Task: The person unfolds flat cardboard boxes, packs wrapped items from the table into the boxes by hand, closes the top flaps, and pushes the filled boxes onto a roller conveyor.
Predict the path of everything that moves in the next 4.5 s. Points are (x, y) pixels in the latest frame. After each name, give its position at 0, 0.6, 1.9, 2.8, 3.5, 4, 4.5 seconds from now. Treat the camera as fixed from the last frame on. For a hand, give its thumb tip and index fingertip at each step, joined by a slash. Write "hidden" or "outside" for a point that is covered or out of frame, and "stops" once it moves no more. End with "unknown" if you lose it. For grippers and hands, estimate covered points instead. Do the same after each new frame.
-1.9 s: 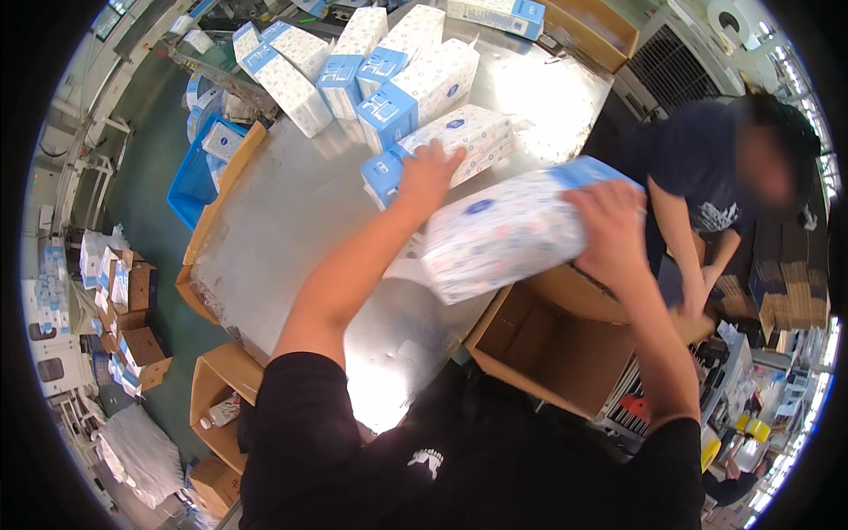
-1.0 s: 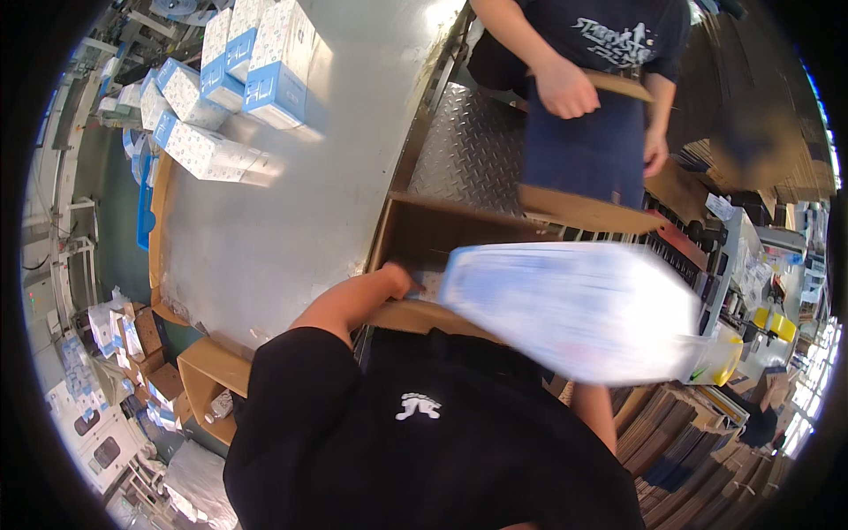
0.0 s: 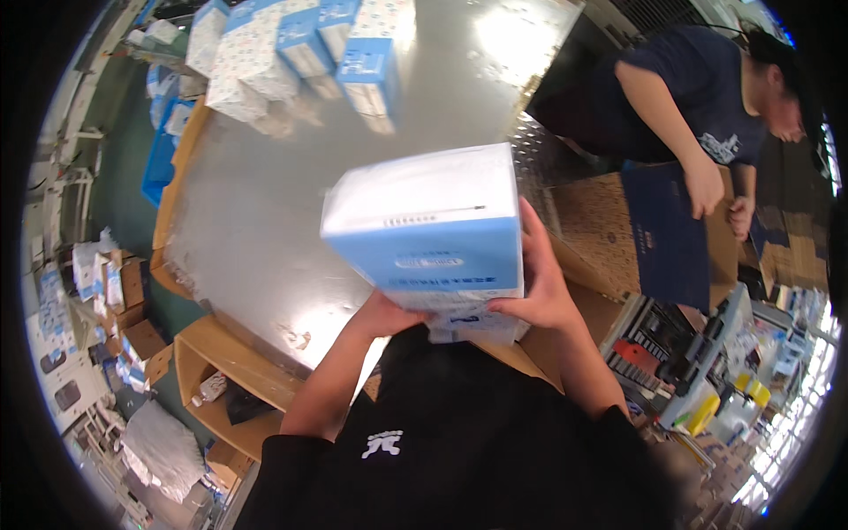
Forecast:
blue and white tissue pack: (427, 232) (487, 250) (515, 263) (502, 254) (502, 254) (502, 254) hidden
bunch of three tissue packs: hidden hidden hidden (360, 19) (374, 55) (376, 123) (686, 340)
left hand: (427, 310)/(418, 261) (431, 371)/(425, 351) (296, 365)/(296, 366) (258, 104)/(246, 85) (350, 116)/(361, 65) (316, 113)/(326, 114) (621, 406)/(721, 295)
right hand: (491, 306)/(521, 214) (497, 264)/(501, 230) (527, 269)/(523, 251) (387, 54)/(406, 25) (424, 115)/(405, 69) (422, 115)/(427, 105) (608, 412)/(608, 369)

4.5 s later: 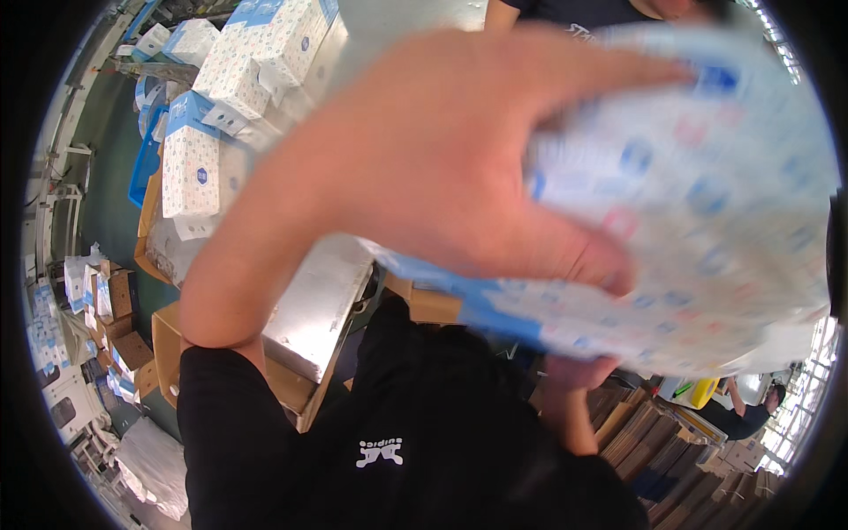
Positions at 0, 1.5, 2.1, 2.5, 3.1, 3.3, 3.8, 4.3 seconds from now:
bunch of three tissue packs: (636, 212) (470, 256) (563, 290) hidden hidden hidden hidden hidden
navy and brown cardboard box: (424, 299) (500, 263) (576, 298) (589, 292) (635, 279) (659, 278) (693, 317) (693, 317)
left hand: (546, 250)/(614, 90) (420, 246)/(408, 213) (517, 309)/(532, 292) (516, 288)/(535, 266) (559, 237)/(544, 227) (596, 242)/(585, 229) (627, 267)/(616, 253) (513, 283)/(509, 284)
right hand: (586, 351)/(575, 302) (571, 296)/(577, 290) (548, 366)/(548, 330) (582, 300)/(599, 298) (618, 249)/(638, 246) (641, 252)/(660, 251) (655, 321)/(673, 313) unknown

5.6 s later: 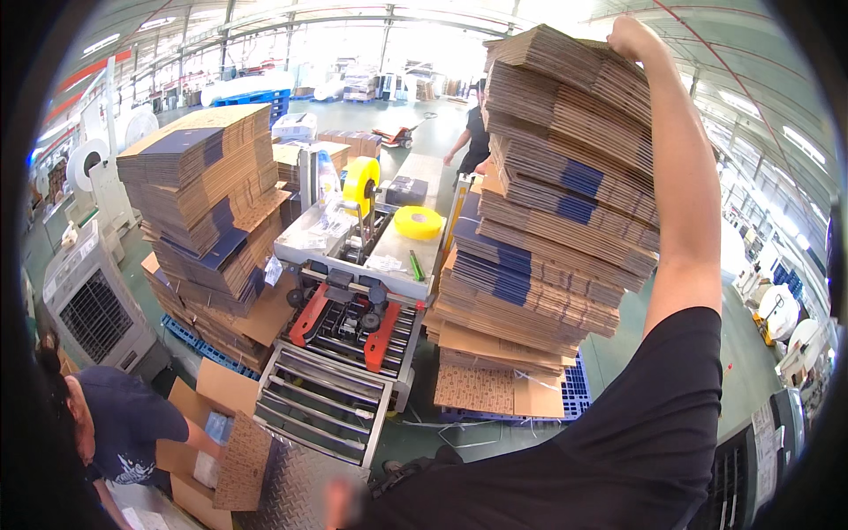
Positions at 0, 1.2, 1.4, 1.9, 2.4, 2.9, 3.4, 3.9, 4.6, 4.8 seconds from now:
navy and brown cardboard box: (576, 42) (569, 39) (579, 42) (580, 20) (294, 377) (276, 516) (328, 468) (315, 457) (309, 441) (324, 464)
left hand: (352, 489)/(349, 483) (368, 479)/(363, 471) (362, 490)/(358, 482) (327, 442)/(312, 420) (279, 477)/(265, 470) outside (363, 520)/(313, 505) (335, 483)/(292, 464) outside (302, 510)/(273, 502)
right hand: (611, 39)/(619, 43) (631, 36)/(629, 33) (659, 57)/(658, 54) (652, 23)/(648, 0) (364, 189)/(336, 180) (344, 444)/(326, 443) (358, 438)/(330, 398) (364, 434)/(357, 403) (367, 471)/(355, 460) outside

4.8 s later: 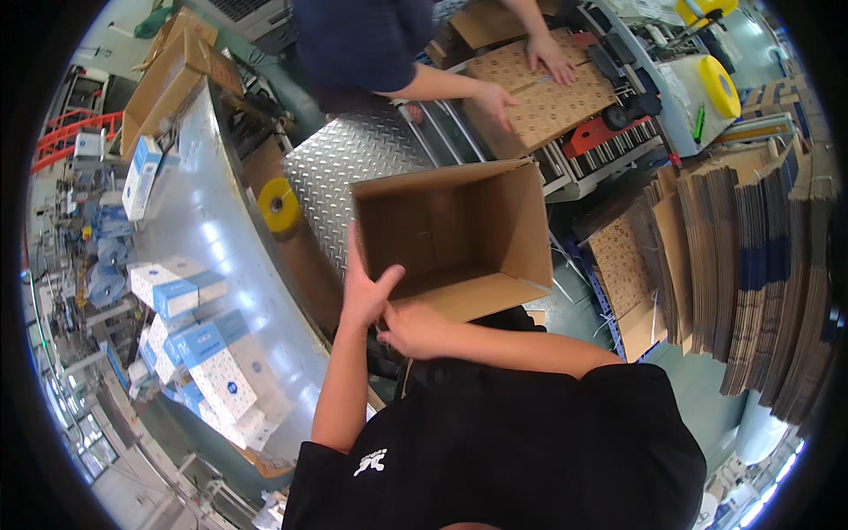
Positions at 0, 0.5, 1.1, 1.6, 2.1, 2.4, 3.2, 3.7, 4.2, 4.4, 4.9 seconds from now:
navy and brown cardboard box: (450, 241) (420, 242) (323, 285) stops
blue and white tissue pack: (216, 371) (216, 371) (215, 385) (208, 377) (210, 327) (328, 265) hidden hidden hidden hidden hidden
blue and white tissue pack: hidden (172, 344) (172, 344) (185, 322) (260, 210) (399, 168) (341, 297) (341, 297) (341, 297) (341, 297) hidden
blue and white tissue pack: hidden hidden (144, 366) (144, 366) (144, 366) (144, 366) (173, 327) (178, 338) (159, 373) (174, 344) (180, 294)
blue and white tissue pack: hidden hidden (170, 379) (170, 379) (170, 379) (170, 379) (170, 379) (174, 374) (201, 381) (224, 371) (209, 335)
left hand: (375, 261)/(349, 230) (356, 278)/(359, 277) (233, 394)/(205, 396) (229, 376)/(216, 376) (250, 333)/(231, 304) (343, 302)/(338, 262) (197, 311)/(185, 311) (173, 337)/(171, 347) (233, 388)/(214, 402) (243, 371)/(236, 369) (260, 353)/(242, 331)
right hand: (387, 339)/(380, 311) (483, 220)/(481, 184) (288, 268)/(258, 240) (200, 305)/(200, 284) (309, 236)/(293, 187) (386, 181)/(375, 115) (316, 275)/(306, 270) (243, 288)/(240, 261) (232, 298)/(218, 287) (226, 278)/(212, 252) (303, 273)/(289, 228)

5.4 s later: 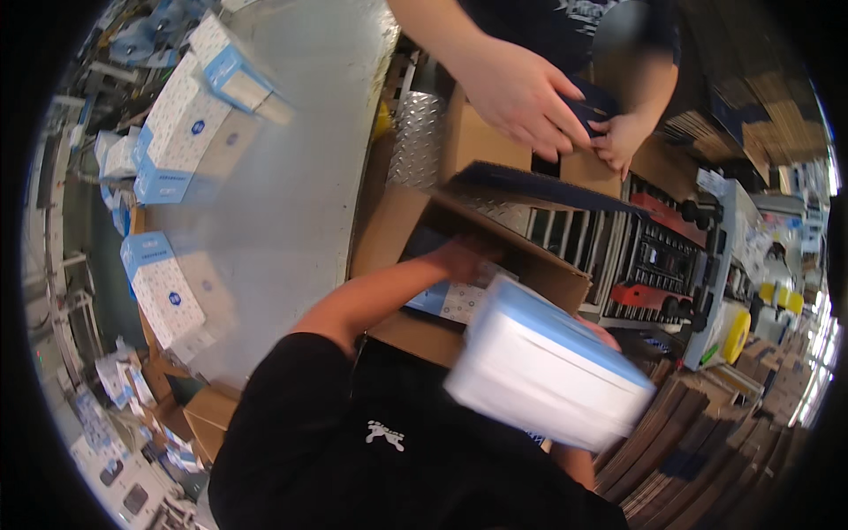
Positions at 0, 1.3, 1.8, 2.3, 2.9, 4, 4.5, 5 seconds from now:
navy and brown cardboard box: (464, 285) (464, 285) (464, 285) (464, 285) (464, 285) (464, 285) (464, 285) (523, 308)
blue and white tissue pack: (550, 364) (485, 284) (451, 315) stops
blue and white tissue pack: (457, 272) hidden (423, 280) (423, 280) (423, 280) hidden hidden hidden
blue and white tissue pack: (162, 285) (162, 285) (162, 285) (162, 285) (217, 303) (528, 257) (486, 244) (498, 258)
blue and white tissue pack: (186, 139) (186, 139) (186, 139) (186, 139) (229, 242) (501, 293) (539, 321) (539, 321)
left hand: (487, 278)/(498, 254) (331, 422)/(337, 426) (312, 371)/(309, 364) (196, 273)/(169, 262) (237, 357)/(226, 336) (496, 275)/(552, 254) (439, 253)/(474, 249) (421, 288)/(430, 271)
right hand: (564, 310)/(595, 290) (486, 249)/(483, 244) (466, 252)/(461, 242) (215, 218)/(202, 200) (302, 265)/(273, 197) (473, 300)/(498, 273) (505, 308)/(519, 286) (507, 335)/(525, 307)

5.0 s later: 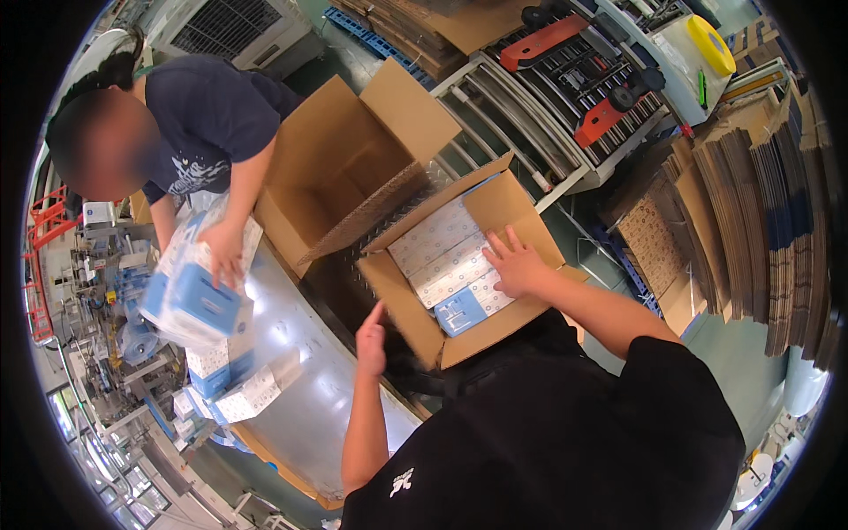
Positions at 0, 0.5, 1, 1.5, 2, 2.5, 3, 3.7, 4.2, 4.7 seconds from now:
navy and brown cardboard box: (457, 265) (475, 249) (476, 167) (536, 88) (554, 55) (554, 55) hidden hidden hidden hidden
flat navy and brown cardboard box: hidden hidden (543, 343) (543, 343) (543, 343) (543, 343) (543, 343) (537, 347) (591, 384) (575, 325)
left hand: (382, 323)/(388, 302) (431, 274)/(423, 242) (439, 209)/(404, 215) (502, 93)/(463, 91) (479, 246)/(461, 231) (451, 296)/(451, 290) (452, 299)/(455, 291) (451, 300)/(455, 290) (554, 333)/(577, 303) (500, 285)/(500, 272)
right hand: (502, 281)/(494, 246) (509, 241)/(534, 184) (467, 138)/(467, 108) (535, 60)/(544, 35) (551, 264)/(552, 254) (544, 344)/(539, 345) (562, 312)/(562, 310) (570, 303)/(572, 302) (590, 337)/(589, 338) (668, 396)/(667, 385)

